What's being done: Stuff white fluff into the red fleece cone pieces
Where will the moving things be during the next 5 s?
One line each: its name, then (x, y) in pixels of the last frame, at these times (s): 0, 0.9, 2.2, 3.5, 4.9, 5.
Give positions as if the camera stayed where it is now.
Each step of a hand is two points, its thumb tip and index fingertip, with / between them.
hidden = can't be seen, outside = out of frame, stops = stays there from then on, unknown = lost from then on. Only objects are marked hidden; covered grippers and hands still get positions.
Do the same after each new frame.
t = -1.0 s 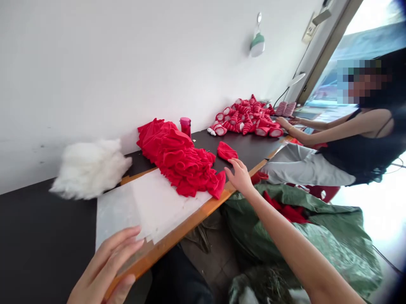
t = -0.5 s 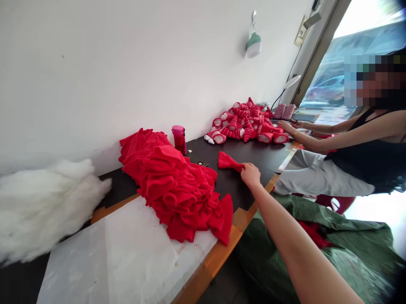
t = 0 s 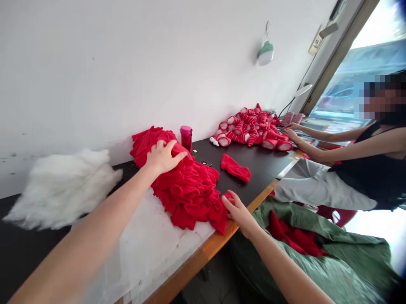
large bundle of red fleece pieces: (188, 190) (189, 194) outside outside outside outside
left hand: (184, 153)/(175, 143) (182, 181)/(174, 159) outside outside outside outside
right hand: (222, 196)/(226, 191) (196, 176)/(191, 178) outside outside (125, 210)/(133, 187) (126, 212)/(134, 189)

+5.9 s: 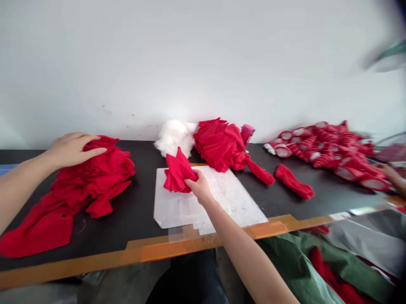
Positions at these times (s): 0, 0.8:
small stack of red fleece pieces: (179, 173) (127, 176)
flat red fleece cone piece: (38, 232) (55, 227)
left hand: (106, 147)/(102, 138) (44, 233)/(48, 228)
right hand: (187, 180)/(190, 171) (134, 197)/(128, 182)

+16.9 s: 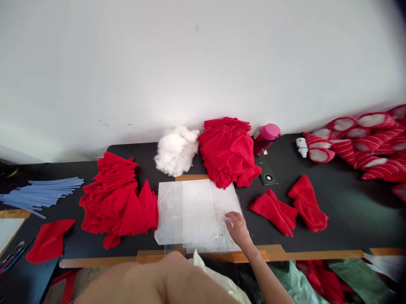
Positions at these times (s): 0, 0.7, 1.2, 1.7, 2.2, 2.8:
red fleece cone piece: hidden hidden (241, 152) (235, 155) (228, 157) (232, 159)
right hand: (227, 221)/(224, 216) (231, 211)/(228, 206) (220, 158)/(236, 142) unknown

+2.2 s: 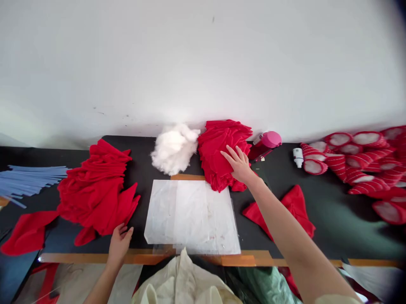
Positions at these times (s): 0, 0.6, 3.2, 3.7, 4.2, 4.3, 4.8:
thick stack of red fleece pieces: (222, 169) (222, 169) (222, 169) (233, 162) (241, 165) (243, 176) (160, 197)
left hand: (132, 226)/(126, 225) (153, 229)/(150, 226) (199, 183)/(197, 166) (226, 161)/(224, 153) (230, 170)/(232, 155) (233, 179)/(236, 160) (158, 216)/(159, 187)
right hand: (235, 168)/(222, 151) (241, 168)/(243, 150) (248, 171)/(253, 170) (238, 165)/(250, 162) unknown

